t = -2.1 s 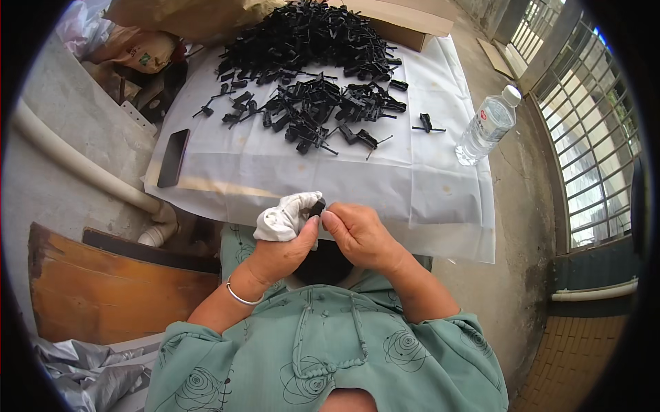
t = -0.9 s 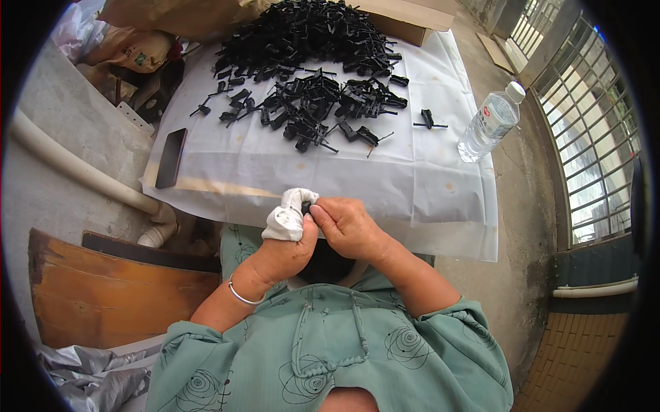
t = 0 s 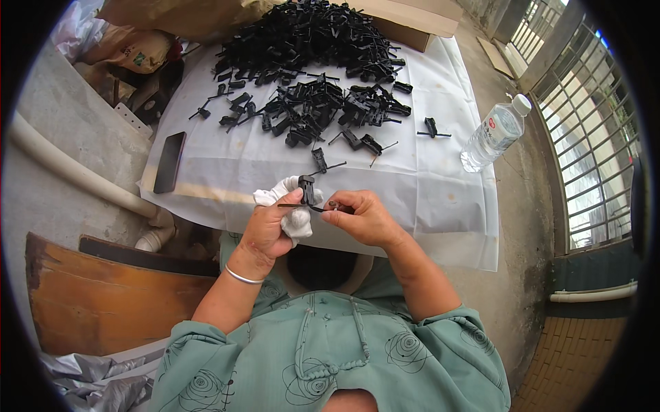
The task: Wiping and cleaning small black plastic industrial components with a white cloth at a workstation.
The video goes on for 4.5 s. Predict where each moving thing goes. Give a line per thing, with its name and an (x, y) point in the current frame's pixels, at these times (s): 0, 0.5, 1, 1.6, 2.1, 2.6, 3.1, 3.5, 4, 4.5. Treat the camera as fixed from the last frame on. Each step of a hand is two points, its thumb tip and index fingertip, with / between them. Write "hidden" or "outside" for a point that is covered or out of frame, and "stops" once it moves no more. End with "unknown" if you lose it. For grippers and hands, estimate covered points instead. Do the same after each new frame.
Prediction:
white cloth: (287, 204) (283, 214) (285, 218) (287, 219) (287, 219) (288, 222) (276, 195) (289, 206) (288, 214) (290, 218)
black plastic component: (306, 190) (319, 203) (317, 206) (309, 216) (308, 218) (307, 217) hidden hidden hidden hidden
black plastic component: (320, 161) (320, 161) (320, 161) (320, 161) (320, 161) (320, 161) (308, 179) (327, 200) (317, 209) (317, 210)
left hand: (293, 192)/(301, 183) (317, 218)/(318, 198) (316, 214)/(313, 196) (315, 226)/(321, 204) (313, 229)/(321, 212) (312, 227)/(317, 209) (304, 192)/(297, 173) (322, 213)/(325, 196) (317, 214)/(317, 195) (316, 214)/(316, 195)
right hand: (324, 215)/(327, 212) (319, 204)/(331, 211) (322, 208)/(326, 219) (317, 219)/(324, 217) (314, 218)/(324, 225) (315, 217)/(320, 225) (335, 197)/(337, 194) (322, 198)/(331, 203) (320, 205)/(325, 217) (318, 204)/(320, 218)

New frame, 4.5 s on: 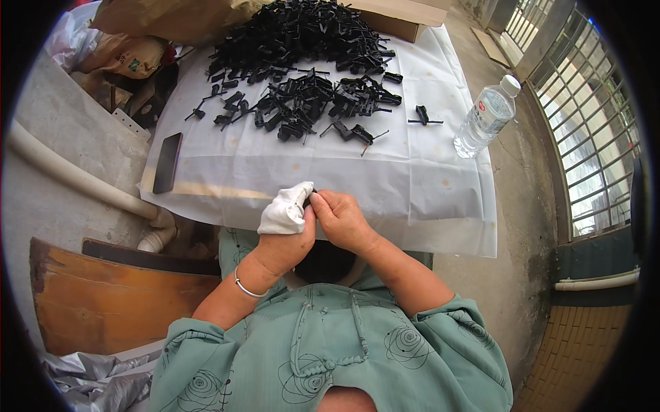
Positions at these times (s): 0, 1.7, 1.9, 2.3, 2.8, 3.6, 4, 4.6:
white cloth: (285, 210) (288, 207) (285, 188) (296, 193) (289, 202) (287, 203) (287, 205) (274, 200)
black plastic component: (363, 134) (363, 135) (335, 158) (330, 191) (316, 193) (308, 200) (309, 199) hidden
left hand: (310, 205)/(309, 186) (319, 216)/(325, 200) (317, 187)/(314, 169) (324, 199)/(328, 182) (316, 201)/(317, 180) (309, 211)/(320, 189) (310, 210)/(316, 192) (305, 204)/(308, 189)
right hand: (312, 195)/(315, 209) (384, 138)/(388, 133) (359, 173)/(364, 175) (329, 193)/(337, 192) (320, 193)/(321, 206) (318, 205)/(321, 197) (313, 203)/(318, 209) (341, 142)/(353, 137)

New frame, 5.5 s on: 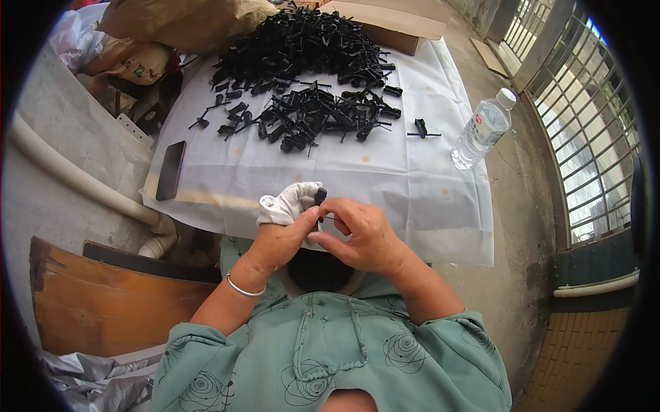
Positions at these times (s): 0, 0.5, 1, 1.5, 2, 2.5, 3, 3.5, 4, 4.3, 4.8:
white cloth: (287, 204) (284, 216) (285, 220) (277, 201) (287, 216) (289, 216) (260, 205) (267, 106) (281, 107) (280, 135) (291, 135)
black plastic component: (321, 198) (315, 205) (313, 206) (295, 195) (308, 214) (308, 213) (308, 224) hidden hidden hidden hidden
small heap of black plastic components: (318, 115) (318, 115) (318, 115) (318, 115) (318, 115) (318, 115) (318, 115) (327, 125) (335, 150) (331, 155) (337, 155)
left hand: (318, 209)/(320, 191) (316, 215)/(316, 193) (313, 216)/(313, 195) (299, 199)/(301, 178) (313, 225)/(320, 206) (310, 223)/(316, 207) (290, 219)/(290, 184) (297, 99)/(285, 94) (305, 103)/(319, 100) (302, 132)/(311, 115) (316, 135)/(318, 111)
right hand: (322, 225)/(323, 207) (321, 209)/(329, 220) (315, 205)/(316, 220) (328, 212)/(330, 207) (316, 218)/(321, 219) (317, 219)/(321, 225) (366, 186)/(374, 194) (374, 103)/(375, 111) (413, 121)/(412, 123) (372, 155)/(369, 160) (376, 146)/(373, 150)

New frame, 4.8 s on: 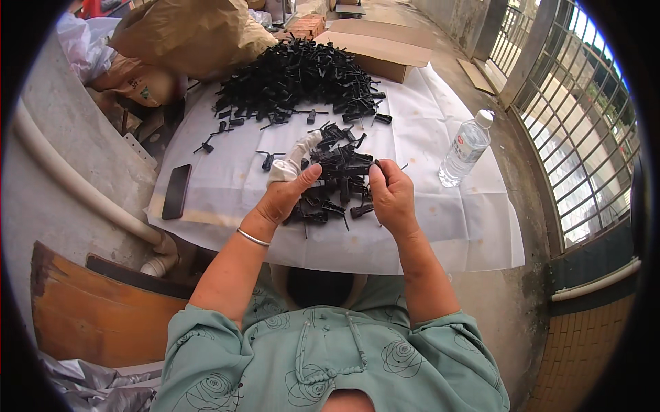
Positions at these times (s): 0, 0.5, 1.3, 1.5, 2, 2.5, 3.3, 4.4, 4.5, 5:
white cloth: (292, 161) (295, 206) (284, 239) (287, 240) (277, 232) (286, 251) (273, 240) (286, 248) (286, 249) (277, 240)
black plastic component: hidden (324, 225) (316, 230) (313, 232) (298, 228) (305, 249) hidden hidden hidden hidden
black plastic component: hidden hidden hidden hidden hidden (315, 215) (311, 214) (310, 244) (309, 243) (295, 237)
left hand: (314, 161)/(316, 138) (320, 207)/(326, 209) (317, 242)/(317, 223) (315, 240)/(314, 220) (302, 236)/(304, 213) (312, 260)/(316, 240) (300, 237)/(299, 222) (311, 250)/(312, 230) (313, 251)/(311, 232) (299, 240)/(301, 221)
right hand: (368, 169)/(366, 173) (337, 219)/(333, 207) (322, 236)/(332, 243) (319, 233)/(326, 244) (321, 249)/(323, 244) (314, 253)/(323, 259) (321, 230)/(326, 228) (316, 242)/(320, 253) (313, 241)/(315, 252) (321, 253)/(321, 247)

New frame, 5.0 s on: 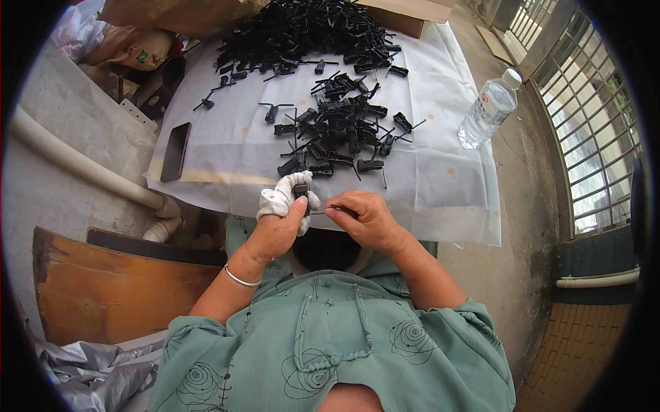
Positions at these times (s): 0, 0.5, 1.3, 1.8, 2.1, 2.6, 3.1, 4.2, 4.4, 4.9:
white cloth: (282, 197) (293, 211) (297, 201) (303, 197) (299, 206) (297, 213) (285, 201) (260, 180) (266, 181) (248, 222)
black plastic component: (301, 194) (314, 210) hidden hidden hidden hidden hidden hidden hidden hidden
black plastic component: (370, 165) (370, 165) (370, 165) (340, 188) (335, 200) (324, 205) (312, 193) hidden hidden hidden
black plastic component: (289, 167) (289, 167) (289, 167) (289, 167) (289, 167) (289, 167) (289, 167) (289, 167) (290, 168) (278, 208)
left hand: (306, 197)/(309, 176) (317, 217)/(326, 195) (330, 214)/(334, 192) (334, 199)/(335, 180) (330, 211)/(336, 195) (325, 215)/(325, 195) (316, 204)/(312, 181) (287, 178)/(281, 158) (291, 178)/(289, 161) (284, 214)/(270, 187)
right hand: (329, 212)/(330, 205) (323, 218)/(327, 215) (374, 187)/(385, 196) (335, 218)/(350, 218) (339, 199)/(349, 203) (327, 203)/(330, 215) (329, 224)/(328, 214) (323, 193)/(335, 192) (319, 192)/(328, 185) (298, 219)/(310, 227)

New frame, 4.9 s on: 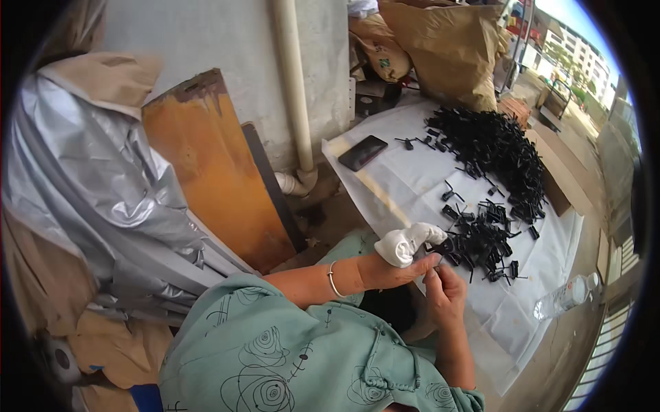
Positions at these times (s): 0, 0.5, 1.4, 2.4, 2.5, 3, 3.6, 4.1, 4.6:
white cloth: (406, 244) (360, 239) (317, 223) (408, 258) (409, 263) (411, 244) (437, 246) (423, 256) (420, 242)
black plastic component: (435, 252) (379, 253) (330, 228) (426, 266) (428, 269) hidden hidden hidden hidden
black plastic component: hidden hidden hidden (451, 242) (451, 242) (442, 243) (453, 261) (442, 267) (434, 249)
left hand: (431, 259)/(440, 237) (389, 264)/(397, 245) (344, 232)/(349, 211) (418, 274)/(430, 267) (420, 277)/(430, 268) (427, 261)/(437, 254) (446, 263)/(456, 257) (438, 272)/(449, 260) (435, 259)/(443, 248)
right hand: (427, 271)/(429, 281) (404, 239)/(419, 249) (367, 253)/(369, 243) (429, 277)/(426, 283) (425, 277)/(421, 285) (446, 267)/(454, 263) (444, 274)/(453, 265) (445, 270)/(442, 280) (436, 280)/(437, 280)

